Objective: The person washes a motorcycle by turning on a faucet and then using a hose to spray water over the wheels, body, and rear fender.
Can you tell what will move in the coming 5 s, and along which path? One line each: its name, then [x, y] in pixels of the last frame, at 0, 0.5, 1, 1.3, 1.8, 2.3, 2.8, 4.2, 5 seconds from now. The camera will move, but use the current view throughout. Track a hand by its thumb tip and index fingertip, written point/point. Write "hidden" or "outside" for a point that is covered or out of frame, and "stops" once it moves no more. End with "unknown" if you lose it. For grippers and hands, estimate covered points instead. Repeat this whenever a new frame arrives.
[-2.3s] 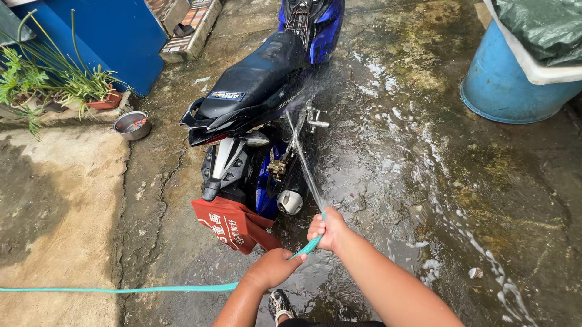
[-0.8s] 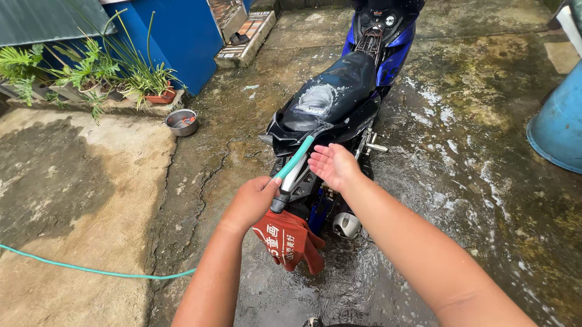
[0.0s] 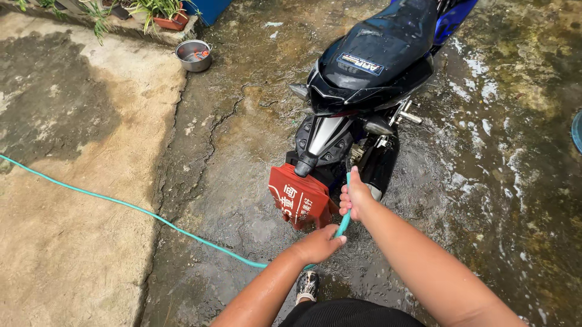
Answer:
turquoise garden hose: [207, 243] [218, 225] [223, 252] [235, 227] [233, 250] [247, 247] [251, 248] [229, 245] [217, 249]
left hand: [341, 238]/[337, 234] [325, 192]/[326, 194] [327, 218]/[332, 214] [345, 262]/[346, 266] [345, 267]/[331, 279] [359, 260]/[339, 269] [358, 260]/[337, 270] [335, 253]/[312, 267] [305, 260]/[284, 278]
right hand: [353, 169]/[348, 191] [329, 213]/[342, 236] [384, 223]/[383, 244] [378, 219]/[379, 239] [389, 225]/[386, 233] [393, 227]/[391, 233] [400, 235]/[395, 239] [373, 229]/[370, 233] [357, 229]/[351, 234]

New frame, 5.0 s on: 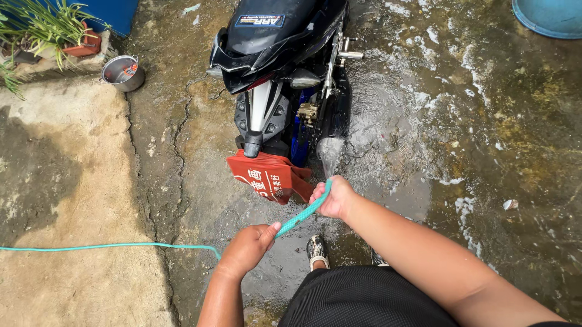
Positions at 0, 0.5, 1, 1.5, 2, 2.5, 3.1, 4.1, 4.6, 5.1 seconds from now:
turquoise garden hose: [191, 246] [178, 254] [182, 241] [204, 217] [239, 180] [239, 179] [239, 178] [235, 182] [236, 177] [233, 181]
left hand: [278, 224]/[265, 248] [270, 232]/[262, 251] [277, 209]/[272, 225] [321, 184]/[311, 198] [336, 164]/[326, 183] [339, 159]/[323, 178] [344, 147]/[326, 166] [339, 161]/[318, 181] [336, 154]/[315, 176] [333, 156]/[311, 176]
right hand: [329, 179]/[324, 185] [318, 189]/[315, 194] [328, 147]/[316, 155] [349, 140]/[348, 147] [355, 140]/[353, 144] [357, 133]/[351, 142] [347, 116]/[351, 118] [333, 127]/[333, 122] [333, 119]/[333, 116] [330, 135]/[329, 133]

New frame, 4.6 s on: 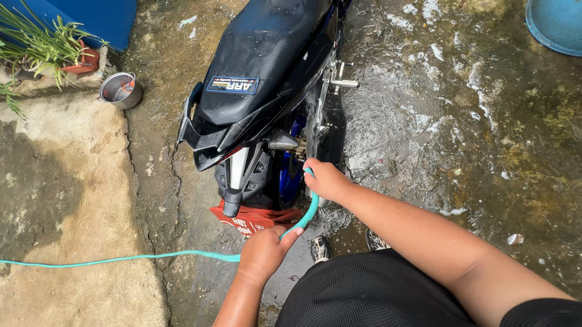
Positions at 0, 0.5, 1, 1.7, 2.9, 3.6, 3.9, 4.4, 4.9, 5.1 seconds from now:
turquoise garden hose: [195, 253] [194, 255] [194, 248] [195, 255] [214, 286] outside outside outside outside outside
left hand: [300, 229]/[280, 249] [295, 233]/[275, 249] [299, 228]/[280, 247] [305, 235]/[285, 250] [321, 266]/[303, 282] outside outside outside [335, 325]/outside [337, 318]/outside
right hand: [305, 176]/[307, 170] [304, 189]/[305, 184] [307, 173]/[309, 167] [316, 179]/[318, 173] [319, 199]/[318, 190] [302, 239]/[303, 232] [317, 238]/[317, 234] [318, 246]/[318, 240] [334, 218]/[331, 234] [339, 217]/[340, 230]

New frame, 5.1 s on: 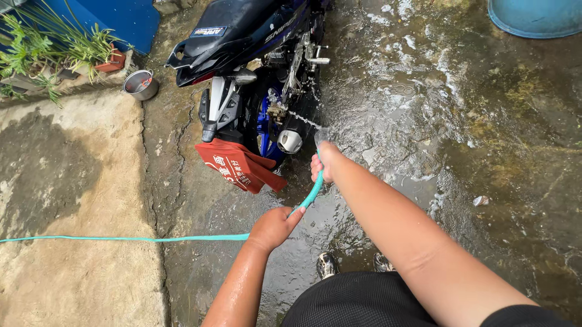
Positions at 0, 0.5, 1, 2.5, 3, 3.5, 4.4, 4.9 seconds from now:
turquoise garden hose: [198, 238] [197, 239] [196, 237] [196, 244] [196, 243] [194, 246] stops
left hand: [304, 210]/[289, 226] [298, 208]/[284, 225] [296, 206]/[281, 225] [292, 211]/[277, 230] [287, 206]/[272, 226] [283, 207]/[269, 228] [281, 217]/[266, 238] [283, 221]/[269, 241]
right hand: [319, 148]/[317, 156] [322, 153]/[320, 157] [326, 154]/[322, 158] [317, 157]/[315, 161] [314, 151]/[311, 154] [308, 150]/[305, 154] [304, 157]/[303, 163] [302, 161]/[301, 167]

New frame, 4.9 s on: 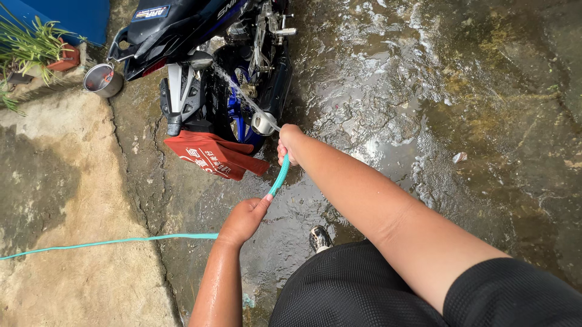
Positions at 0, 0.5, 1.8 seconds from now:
left hand: [271, 196]/[260, 218] [274, 190]/[261, 212] [284, 193]/[273, 212]
right hand: [284, 134]/[284, 140] [298, 129]/[296, 135] [312, 140]/[311, 144]

